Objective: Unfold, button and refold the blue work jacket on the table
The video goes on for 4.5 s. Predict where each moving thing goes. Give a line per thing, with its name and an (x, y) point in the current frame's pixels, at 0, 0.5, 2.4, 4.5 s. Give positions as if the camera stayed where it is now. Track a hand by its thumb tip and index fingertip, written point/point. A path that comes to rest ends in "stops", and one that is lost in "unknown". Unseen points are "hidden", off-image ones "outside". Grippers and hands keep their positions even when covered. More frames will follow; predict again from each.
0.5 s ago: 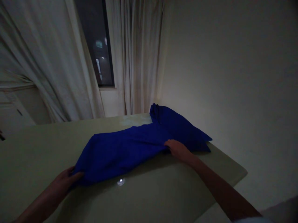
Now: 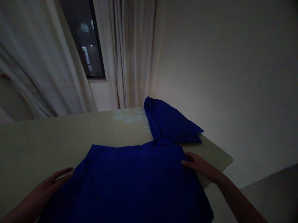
blue work jacket with reflective stripes: (130, 185) (157, 162) (138, 137) (131, 164)
right hand: (181, 160)/(179, 157) (193, 125)/(192, 116) (164, 127)/(166, 126) (161, 135)/(161, 128)

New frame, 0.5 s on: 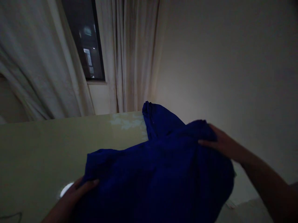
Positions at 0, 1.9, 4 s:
blue work jacket with reflective stripes: (154, 177) (134, 144) (125, 177)
right hand: (193, 136)/(192, 125) (162, 134)/(165, 133) (159, 144)/(159, 135)

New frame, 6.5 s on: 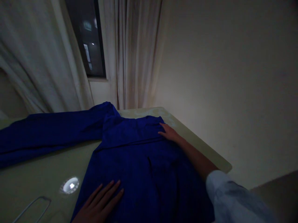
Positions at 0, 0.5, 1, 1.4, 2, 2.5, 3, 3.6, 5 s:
blue work jacket with reflective stripes: (142, 170) (135, 167) (138, 166) (139, 165) (130, 160) (138, 161) (137, 163) (137, 167) (141, 173)
left hand: (116, 217)/(126, 191) (115, 210)/(123, 190) (113, 211)/(123, 190) (116, 211)/(123, 191) (116, 207)/(122, 191) (115, 209)/(122, 191) (112, 214)/(121, 193) (110, 211)/(123, 191) (112, 220)/(122, 193)
right hand: (159, 134)/(158, 129) (135, 99)/(134, 97) (127, 131)/(129, 130) (185, 107)/(185, 104) (135, 101)/(134, 99) (136, 125)/(137, 123) (137, 126)/(137, 122) (142, 122)/(141, 119) (161, 203)/(159, 206)

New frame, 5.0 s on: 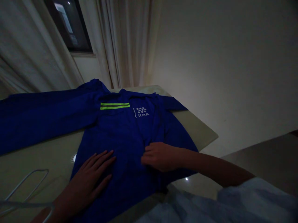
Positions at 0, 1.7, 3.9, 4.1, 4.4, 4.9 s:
blue work jacket with reflective stripes: (133, 142) (131, 133) (133, 135) (133, 135) (133, 139) (134, 139)
right hand: (150, 163)/(147, 166) (130, 101)/(130, 95) (146, 107)/(147, 107) (166, 101)/(167, 103) (175, 104)/(182, 103) (171, 98)/(172, 94)

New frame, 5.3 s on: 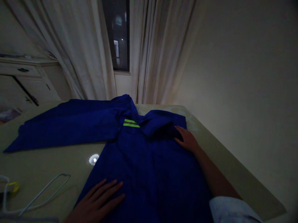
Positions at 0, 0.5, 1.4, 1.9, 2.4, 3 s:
left hand: (104, 219)/(126, 198) (147, 138)/(142, 126) (115, 130)/(119, 123) unknown
right hand: (174, 138)/(174, 128) (181, 137)/(176, 130) (176, 138)/(176, 130) (177, 137)/(176, 130) (176, 138)/(178, 129) (173, 139)/(172, 135)

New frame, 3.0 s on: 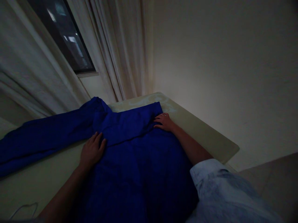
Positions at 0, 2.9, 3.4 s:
blue work jacket with reflective stripes: (135, 161) (163, 118) (166, 112)
left hand: (105, 139)/(101, 134) (140, 188)/(139, 189) (145, 190)/(143, 186)
right hand: (153, 126)/(152, 122) (155, 133)/(153, 125) (110, 133)/(111, 125)

